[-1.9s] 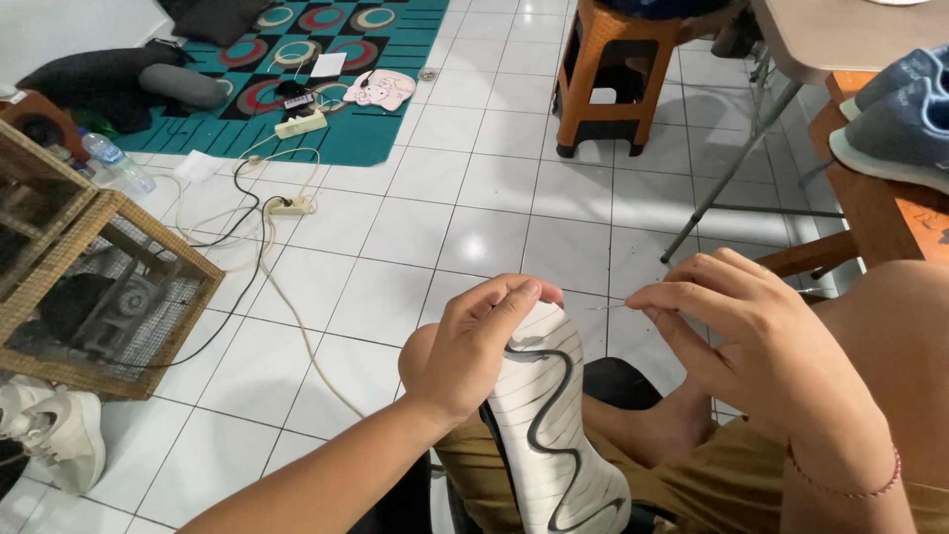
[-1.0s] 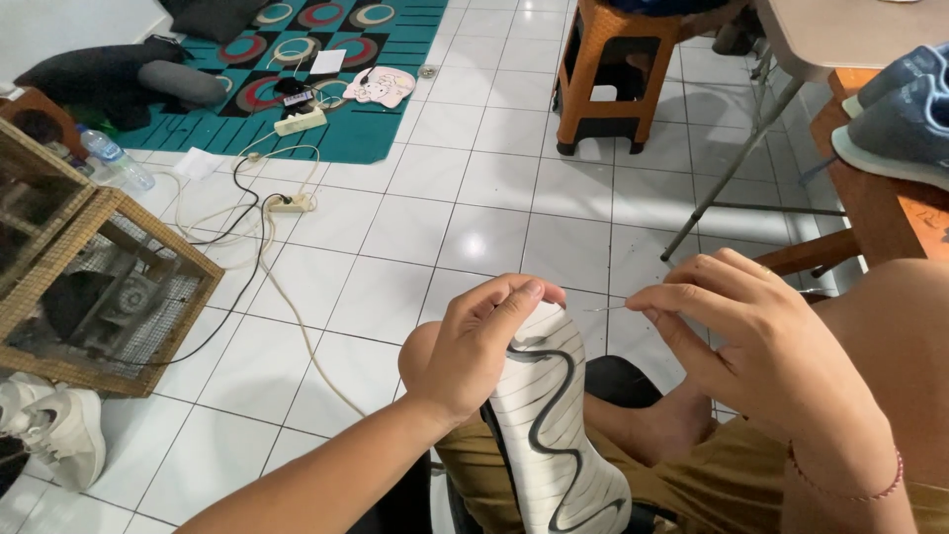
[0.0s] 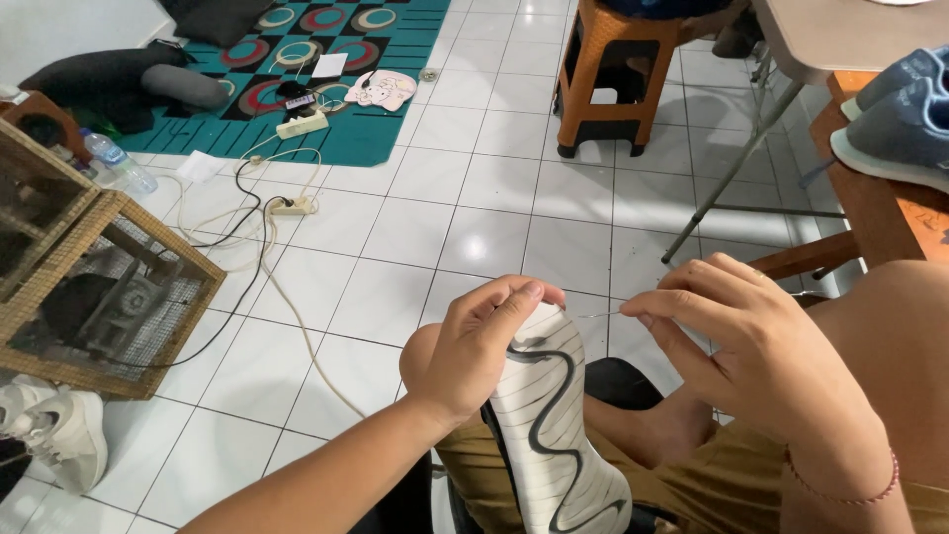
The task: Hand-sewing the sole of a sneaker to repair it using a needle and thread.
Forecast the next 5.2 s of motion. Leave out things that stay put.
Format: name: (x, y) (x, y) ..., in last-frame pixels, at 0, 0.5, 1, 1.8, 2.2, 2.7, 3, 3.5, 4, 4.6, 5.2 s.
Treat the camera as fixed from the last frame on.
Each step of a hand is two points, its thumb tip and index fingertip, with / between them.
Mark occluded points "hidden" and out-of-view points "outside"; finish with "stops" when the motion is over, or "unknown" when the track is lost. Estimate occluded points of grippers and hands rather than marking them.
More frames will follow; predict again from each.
thin sewing needle with thread: (614, 313) (612, 315) (612, 315) (579, 366) (561, 391) (607, 359) (608, 355) (548, 396) (559, 389) (618, 349) (614, 346)
right hand: (656, 318)/(628, 310) (652, 322)/(628, 313) (652, 320)/(627, 315) (609, 361)/(589, 366) (587, 390)/(566, 385) (631, 354)/(617, 362) (636, 351)/(620, 352) (572, 392)/(557, 387) (590, 384)/(566, 383) (651, 349)/(631, 352) (647, 348)/(630, 345)

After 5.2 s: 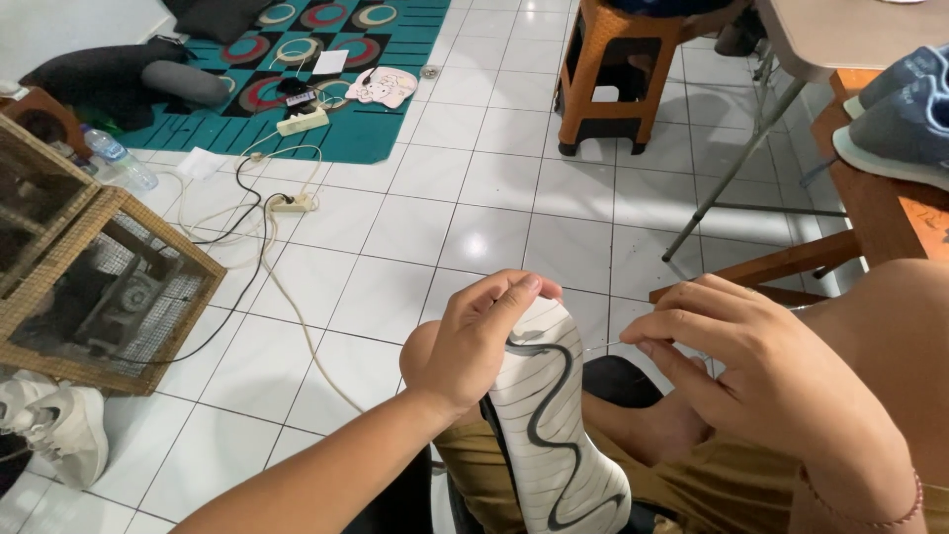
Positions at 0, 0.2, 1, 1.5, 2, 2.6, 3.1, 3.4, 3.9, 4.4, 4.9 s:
white-soled sneaker with black wavy line: (544, 420) (543, 419) (541, 416) (542, 418) (546, 419) (557, 426) (566, 427) (578, 421) (535, 392) (543, 407) (544, 408)
thin sewing needle with thread: (615, 343) (615, 343) (613, 344) (614, 343) (615, 343) (633, 354) (641, 376) (653, 370) (635, 346) (614, 385) (599, 393)
left hand: (534, 279)/(562, 300) (532, 278)/(561, 301) (531, 276)/(559, 298) (531, 278)/(561, 300) (535, 281)/(564, 298) (564, 331)/(585, 319) (580, 358)/(585, 316) (588, 363)/(579, 287) (509, 269)/(551, 285) (544, 305)/(573, 306) (548, 309)/(578, 312)
right hand: (648, 345)/(631, 343) (647, 345)/(630, 342) (643, 347)/(629, 344) (644, 347)/(629, 341) (645, 348)/(630, 342) (669, 354)/(648, 355) (664, 377)/(638, 379) (650, 382)/(619, 371) (677, 339)/(653, 337) (655, 377)/(628, 376) (636, 399)/(608, 386)

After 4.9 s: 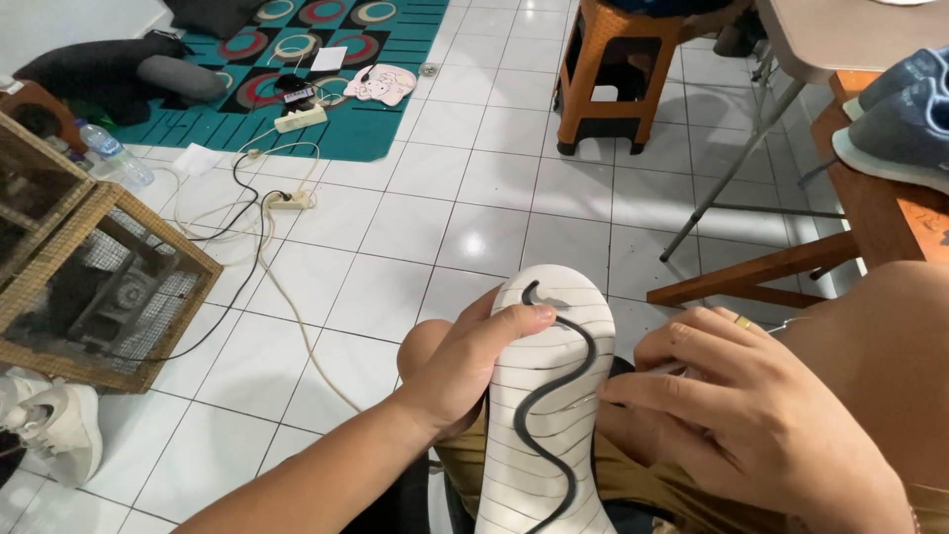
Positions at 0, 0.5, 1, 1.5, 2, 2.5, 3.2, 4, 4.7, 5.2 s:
thin sewing needle with thread: (598, 395) (644, 379) (639, 368) (637, 367) (635, 368) stops
right hand: (636, 401)/(607, 388) (682, 380)/(663, 375) (681, 372)/(660, 364) (674, 375)/(657, 363) (673, 378)/(654, 364) (673, 379)/(652, 362) (671, 379)/(650, 365) stops

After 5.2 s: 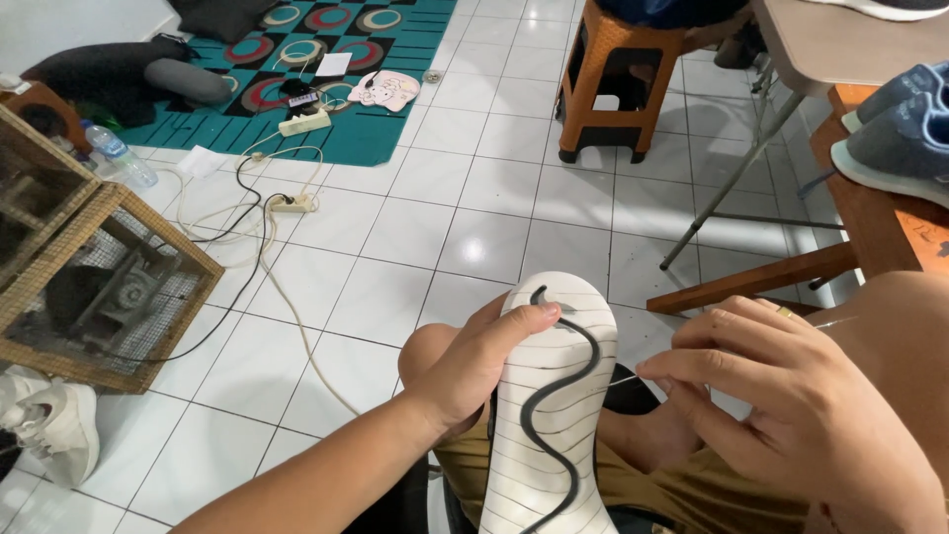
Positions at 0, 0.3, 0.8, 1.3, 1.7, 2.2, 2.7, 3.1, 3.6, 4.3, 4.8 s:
thin sewing needle with thread: (633, 377) (633, 376) (633, 378) (597, 406) (587, 400) (590, 398) (606, 397) (614, 394) (665, 343) (592, 403) (595, 407)
left hand: (553, 307)/(577, 313) (550, 305)/(577, 313) (536, 293)/(560, 300) (547, 305)/(560, 309) (551, 307)/(562, 311) (552, 307)/(563, 312) (552, 309)/(565, 312) (555, 312)/(563, 314) (555, 314)/(563, 316) (556, 312)/(566, 314) (553, 310)/(565, 307)
right hand: (668, 385)/(648, 374) (670, 384)/(650, 373) (670, 386)/(651, 374) (633, 409)/(609, 399) (622, 405)/(598, 395) (631, 406)/(601, 398) (645, 398)/(616, 396) (654, 395)/(628, 395) (704, 352)/(681, 340) (627, 422)/(601, 402) (631, 424)/(601, 405)

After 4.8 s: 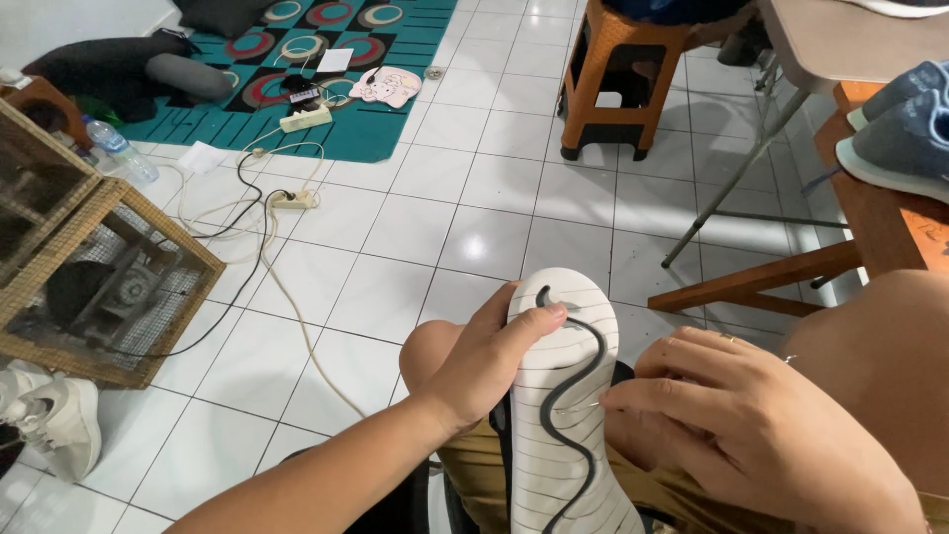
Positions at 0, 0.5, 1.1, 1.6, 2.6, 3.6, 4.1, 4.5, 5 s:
thin sewing needle with thread: (598, 403) (597, 399) (597, 404) (603, 402) (664, 339) (661, 339) (660, 339) (660, 341) (608, 409)
right hand: (634, 420)/(604, 402) (632, 417)/(608, 398) (633, 417)/(603, 404) (658, 404)/(606, 402) (704, 346)/(676, 341) (701, 348)/(671, 340) (701, 350)/(670, 340) (701, 352)/(671, 340) (658, 417)/(634, 411)

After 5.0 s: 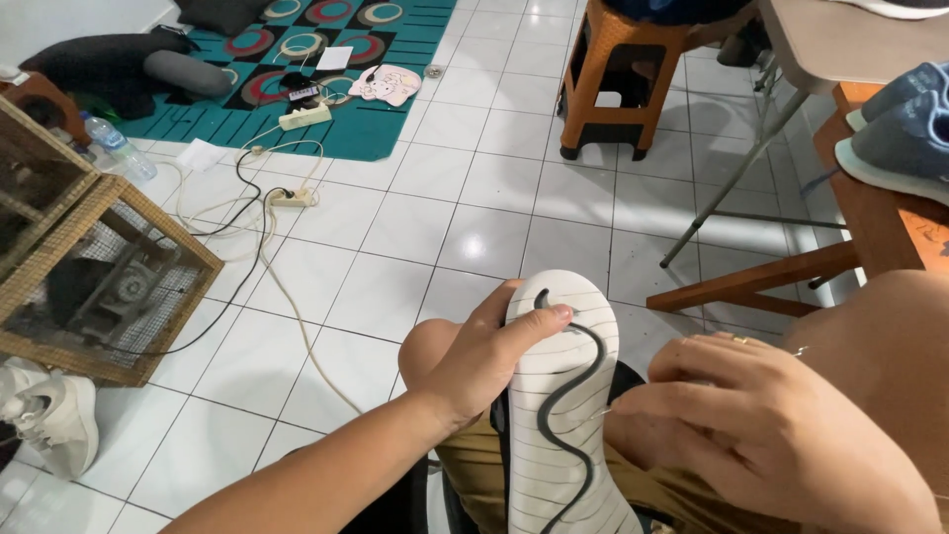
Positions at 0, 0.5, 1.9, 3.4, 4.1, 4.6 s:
thin sewing needle with thread: (607, 409) (598, 427) (603, 419) (655, 350) (654, 354) hidden
right hand: (656, 418)/(632, 412) (629, 425)/(613, 435) (640, 423)/(610, 423) (695, 358)/(669, 353) (691, 364)/(666, 356) (732, 380)/(742, 397)

